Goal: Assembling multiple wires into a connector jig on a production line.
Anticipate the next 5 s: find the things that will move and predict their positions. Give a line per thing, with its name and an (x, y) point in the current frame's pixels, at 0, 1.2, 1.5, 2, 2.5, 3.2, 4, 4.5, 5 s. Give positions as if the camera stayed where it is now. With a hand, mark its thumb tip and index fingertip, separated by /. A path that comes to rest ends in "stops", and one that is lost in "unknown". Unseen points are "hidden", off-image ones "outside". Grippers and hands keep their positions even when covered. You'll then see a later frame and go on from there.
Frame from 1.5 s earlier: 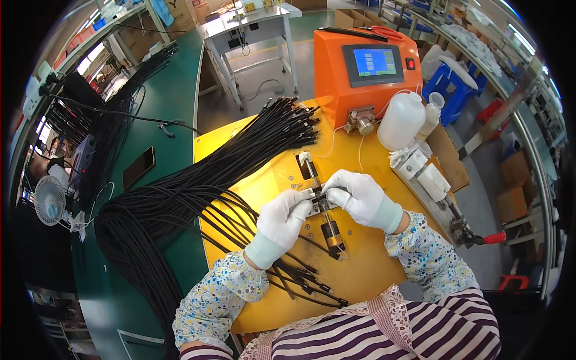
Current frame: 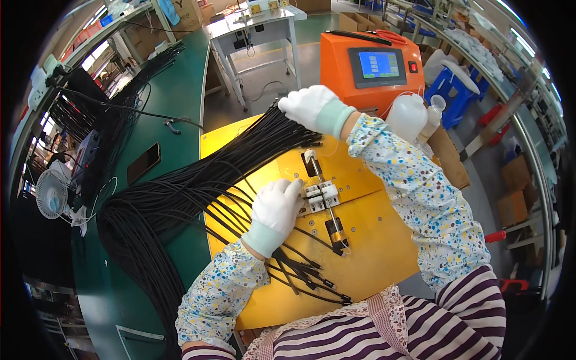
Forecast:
black cable with connector: (273, 111) (309, 188) (308, 189) (306, 189) (302, 192) hidden hidden hidden hidden
black cable with connector: hidden hidden hidden (265, 123) (269, 105) (309, 191) (311, 187) (307, 195) (304, 193)
black cable with connector: hidden hidden hidden hidden hidden hidden hidden (293, 135) (292, 162)
left hand: (297, 201)/(302, 185) (298, 199)/(302, 187) (294, 203)/(304, 184) (293, 203)/(302, 184) (291, 199)/(294, 185) (309, 202)/(307, 189) (292, 202)/(305, 182) (291, 210)/(299, 188) (290, 199)/(294, 182)
right hand: (295, 114)/(293, 112) (321, 187)/(320, 185) (311, 157)/(315, 155) (278, 129)/(274, 122) (289, 108)/(285, 104) (326, 189)/(322, 187) (324, 181)/(322, 178) (312, 136)/(311, 136) (337, 165)/(327, 155)

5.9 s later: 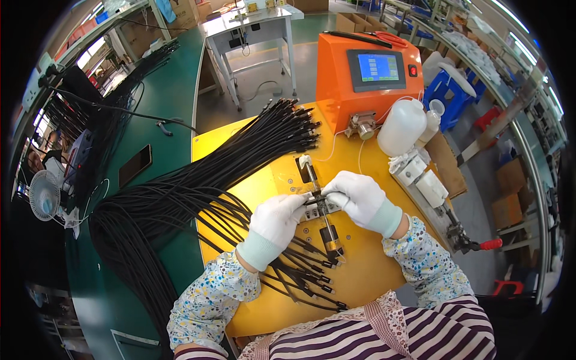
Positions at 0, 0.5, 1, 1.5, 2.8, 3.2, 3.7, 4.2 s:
black cable with connector: (313, 201) (307, 206) (306, 206) (298, 210) hidden hidden hidden hidden
black cable with connector: hidden hidden (252, 138) (288, 134) (310, 207) (304, 209) hidden hidden
black cable with connector: hidden hidden hidden hidden hidden (255, 133) (279, 156) (311, 194)
left hand: (304, 212)/(307, 200) (292, 220)/(302, 201) (289, 222)/(301, 202) (286, 219)/(291, 198) (291, 224)/(303, 203) (285, 223)/(298, 203) (283, 223)/(290, 205) (293, 215)/(291, 210)
right hand: (328, 202)/(327, 198) (298, 165)/(296, 156) (269, 143)/(265, 135) (312, 138)/(307, 137) (275, 145)/(275, 133) (272, 136)/(271, 132) (304, 156)/(301, 155) (325, 205)/(325, 196)

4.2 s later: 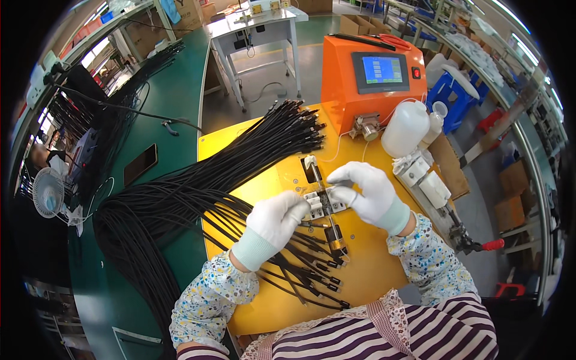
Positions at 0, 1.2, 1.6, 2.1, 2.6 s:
black cable with connector: (320, 189) (322, 196) (321, 200) (312, 204) (305, 209)
black cable with connector: hidden hidden hidden (257, 139) (261, 123)
left hand: (302, 210)/(300, 205) (313, 206)/(317, 193) (303, 216)/(314, 193) (295, 218)/(307, 197) (293, 213)/(296, 200)
right hand: (333, 199)/(334, 191) (336, 196)/(336, 193) (314, 163)/(312, 156) (272, 149)/(270, 141) (279, 126)/(278, 125)

